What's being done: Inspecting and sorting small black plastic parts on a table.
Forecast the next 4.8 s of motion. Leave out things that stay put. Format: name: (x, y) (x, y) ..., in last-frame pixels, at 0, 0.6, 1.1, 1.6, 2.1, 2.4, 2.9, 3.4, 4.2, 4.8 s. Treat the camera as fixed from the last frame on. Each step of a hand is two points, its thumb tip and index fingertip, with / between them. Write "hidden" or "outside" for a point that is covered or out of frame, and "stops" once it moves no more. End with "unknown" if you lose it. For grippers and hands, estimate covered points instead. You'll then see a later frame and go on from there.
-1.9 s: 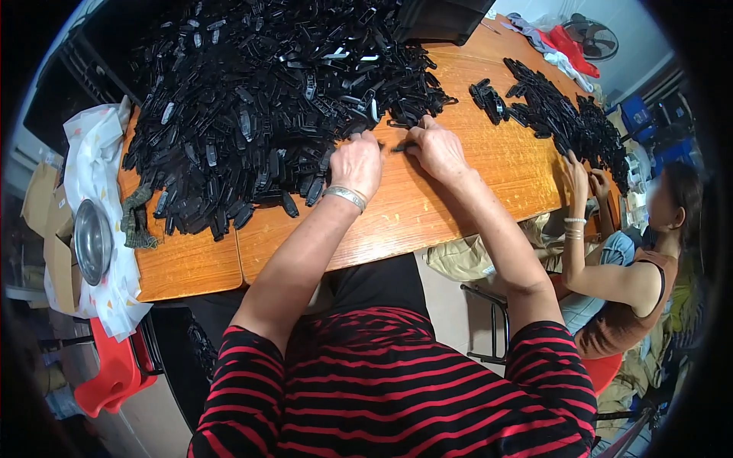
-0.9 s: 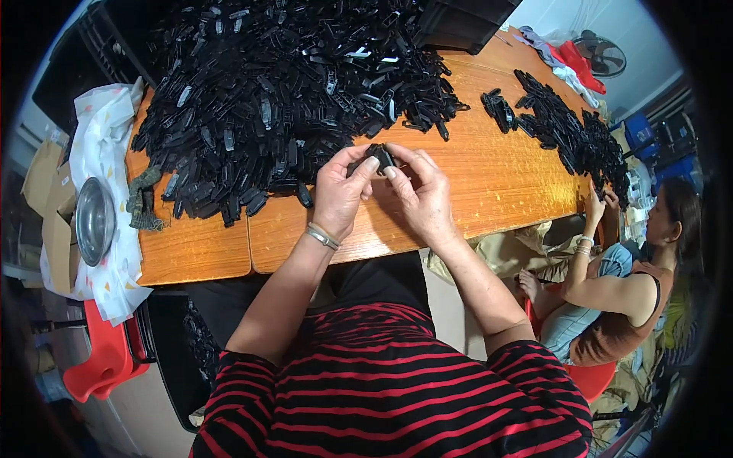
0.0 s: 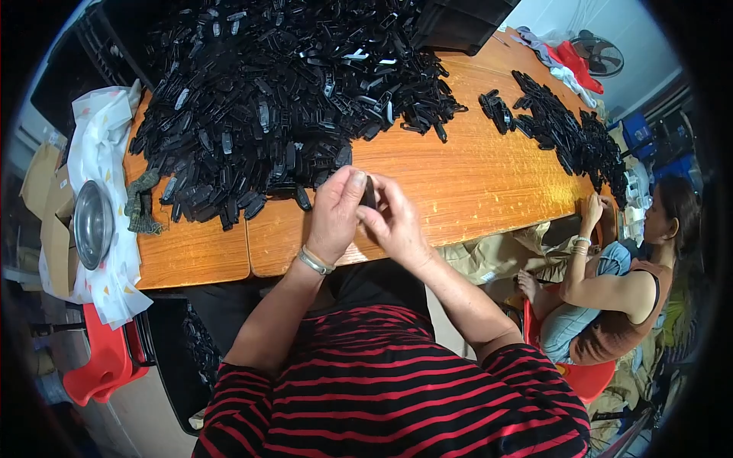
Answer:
black plastic clip body: hidden hidden hidden hidden (384, 186) (373, 176) (362, 176) (362, 182) hidden hidden
black plastic clip frame: hidden hidden hidden hidden (400, 179) (384, 174) (374, 180) (373, 184) hidden hidden
left hand: (359, 170)/(371, 182) (160, 304)/(170, 319) (150, 320)/(146, 313) (354, 190)/(366, 179) (371, 185)/(377, 181) (378, 186)/(376, 167) (363, 183)/(368, 165) (362, 189)/(365, 165) (368, 177)/(370, 193) (364, 165)/(365, 165)
right hand: (356, 210)/(369, 177) (378, 128)/(378, 100) (389, 158)/(382, 141) (413, 168)/(414, 163) (407, 182)/(411, 177) (392, 182)/(389, 167) (379, 192)/(380, 169) (378, 197)/(377, 175) (367, 215)/(371, 196) (417, 166)/(418, 160)

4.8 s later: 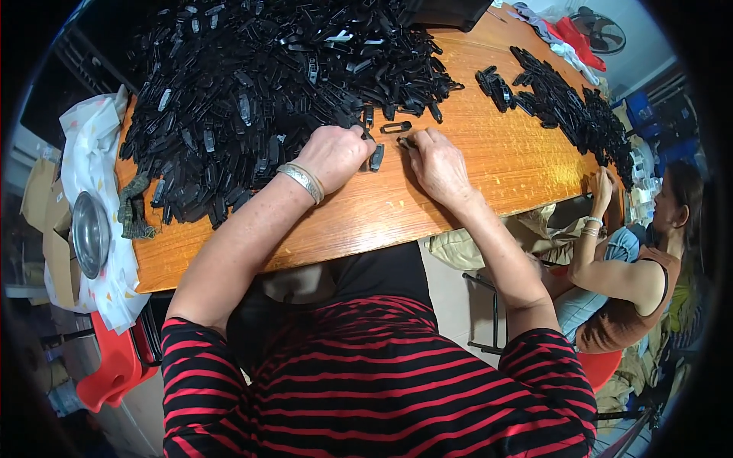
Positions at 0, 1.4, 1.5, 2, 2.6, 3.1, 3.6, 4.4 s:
black plastic clip frame: (405, 142) (371, 159) (369, 160) (363, 172) (277, 245) hidden hidden hidden
black plastic clip body: (366, 134) (351, 162) (352, 161) (358, 170) (277, 245) hidden hidden hidden
black plastic clip frame: (396, 127) (396, 127) (396, 127) (396, 127) (396, 127) (396, 127) (396, 127) (389, 167)
black plastic clip body: (377, 157) (377, 157) (377, 157) (377, 157) (377, 157) (380, 155) (367, 184) (353, 178)
left hand: (356, 151)/(357, 151) (356, 165)/(352, 146) (356, 166)/(353, 147) (357, 179)/(358, 158) (267, 215)/(281, 235) (259, 224)/(260, 211) (371, 190)/(374, 182) (358, 182)/(359, 167)
right hand: (413, 150)/(414, 143) (375, 169)/(378, 155) (374, 169)/(377, 155) (366, 185)/(371, 169) (321, 238)/(325, 208) (391, 162)/(398, 151) (386, 167)/(385, 151) (400, 171)/(405, 165)

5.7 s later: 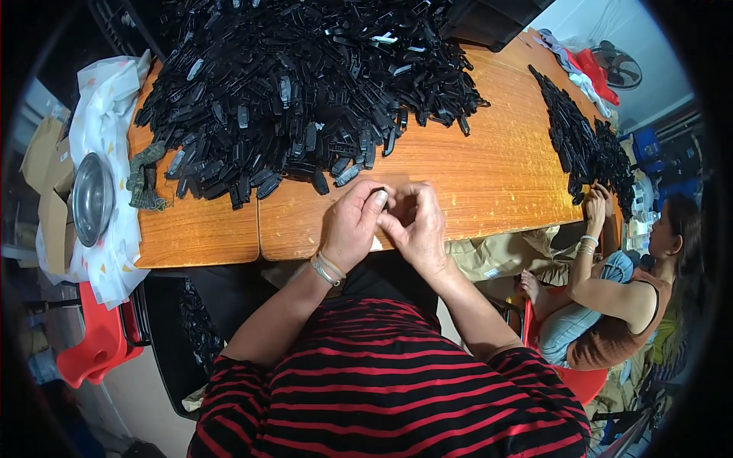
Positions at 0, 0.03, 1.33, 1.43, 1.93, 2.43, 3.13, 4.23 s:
black plastic clip body: hidden hidden (366, 174) (369, 176) (368, 182) (327, 223) hidden hidden
black plastic clip frame: hidden hidden (390, 171) (386, 172) (376, 184) (330, 223) hidden hidden
left hand: (382, 190)/(390, 194) (383, 192)/(390, 198) (367, 181)/(367, 164) (370, 183)/(370, 165) (371, 189)/(373, 170) (315, 200)/(329, 218) (259, 232)/(258, 228) (313, 203)/(308, 192)
right hand: (381, 208)/(399, 190) (377, 213)/(397, 193) (390, 182)/(396, 166) (387, 184)/(392, 167) (375, 196)/(382, 178) (323, 239)/(334, 209) (434, 128)/(441, 113) (422, 159)/(428, 152)

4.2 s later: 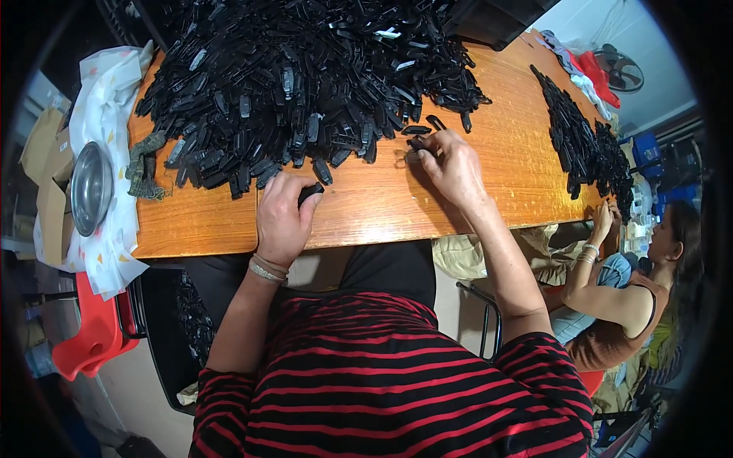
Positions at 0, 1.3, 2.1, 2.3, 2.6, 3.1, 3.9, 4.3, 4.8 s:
black plastic clip body: (309, 192) (306, 195) (329, 186) (332, 187) (325, 194) (340, 187) (338, 211) hidden hidden
black plastic clip frame: (419, 145) (426, 155) (353, 183) (353, 188) (352, 188) (354, 190) (344, 212) hidden hidden
left hand: (314, 195)/(309, 184) (314, 200)/(301, 191) (334, 195)/(331, 169) (336, 193)/(334, 171) (338, 196)/(331, 178) (340, 196)/(340, 175) (345, 209)/(349, 205) (344, 209)/(353, 220) (335, 178)/(325, 171)
right hand: (423, 153)/(430, 147) (423, 164)/(438, 154) (358, 196)/(359, 179) (355, 199)/(357, 181) (354, 202)/(359, 181) (356, 202)/(362, 185) (341, 225)/(354, 198) (336, 236)/(347, 210) (399, 173)/(400, 161)

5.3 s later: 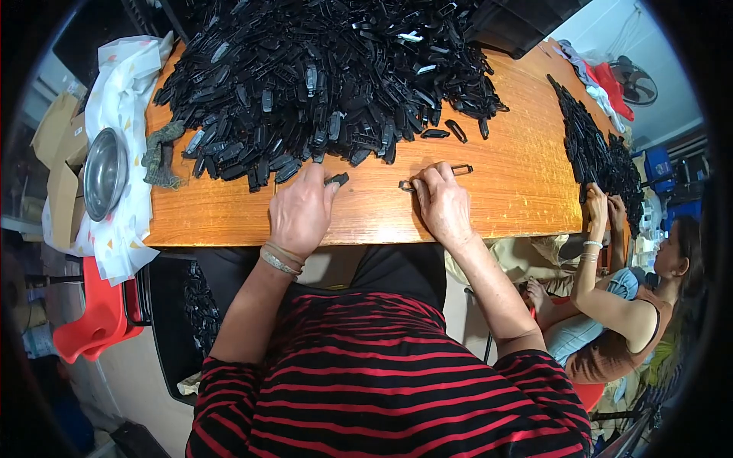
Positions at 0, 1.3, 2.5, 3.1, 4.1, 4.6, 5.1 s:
black plastic clip frame: (408, 185) (372, 191) (370, 217) hidden hidden hidden hidden
black plastic clip body: (337, 180) (350, 186) (366, 216) hidden hidden hidden hidden
black plastic clip frame: (460, 169) (460, 169) (460, 169) (450, 180) (417, 193) (400, 185) (388, 202)
black plastic clip body: hidden hidden hidden (370, 175) (383, 180) (387, 181) (383, 202)
left hand: (334, 185)/(323, 178) (356, 193)/(356, 172) (369, 182)/(376, 199) (358, 174)/(351, 175) (380, 192)/(377, 175) (388, 192)/(391, 177) (381, 194)/(393, 197)
right hand: (419, 182)/(424, 178) (373, 204)/(379, 189) (376, 226)/(387, 200) (454, 185)/(456, 170) (422, 203)/(426, 190) (402, 199)/(405, 184) (379, 220)/(397, 190)

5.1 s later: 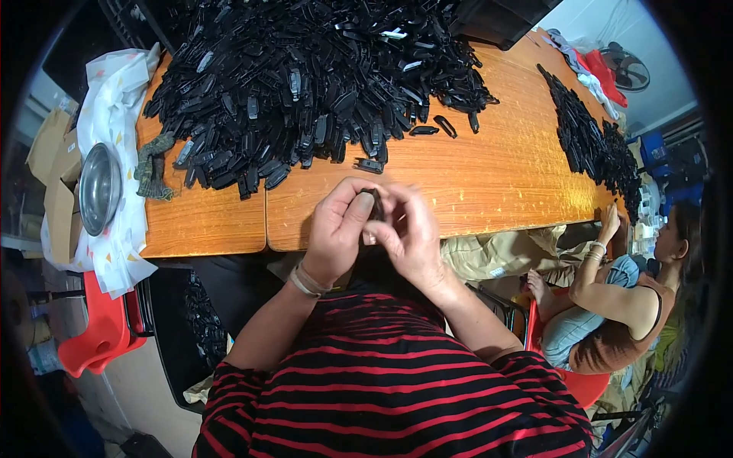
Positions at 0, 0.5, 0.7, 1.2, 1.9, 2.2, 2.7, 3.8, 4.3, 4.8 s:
black plastic clip frame: (424, 131) (424, 131) (424, 131) (414, 147) (399, 174) (392, 179) (392, 182) hidden hidden hidden
black plastic clip body: (369, 166) (369, 166) (369, 166) (377, 166) (386, 191) (381, 190) (373, 179) hidden hidden hidden
black plastic clip frame: (446, 126) (446, 126) (446, 126) (446, 126) (446, 126) (446, 126) (446, 126) (446, 126) (438, 132) (418, 175)
left hand: (369, 196)/(382, 198) (199, 281)/(201, 286) (184, 280)/(181, 274) (366, 173)/(368, 155) (379, 192)/(375, 181) (382, 196)/(391, 179) (373, 190)/(374, 168) (371, 162)/(373, 164) (369, 151)/(370, 148) (369, 181)/(360, 167)
right hand: (370, 222)/(386, 190) (329, 242)/(326, 213) (409, 153)/(412, 143) (425, 151)/(438, 146) (393, 184)/(399, 168) (392, 189)/(397, 171) (393, 191)/(395, 181) (416, 169)/(424, 156) (435, 133)/(450, 135) (423, 175)/(421, 160)

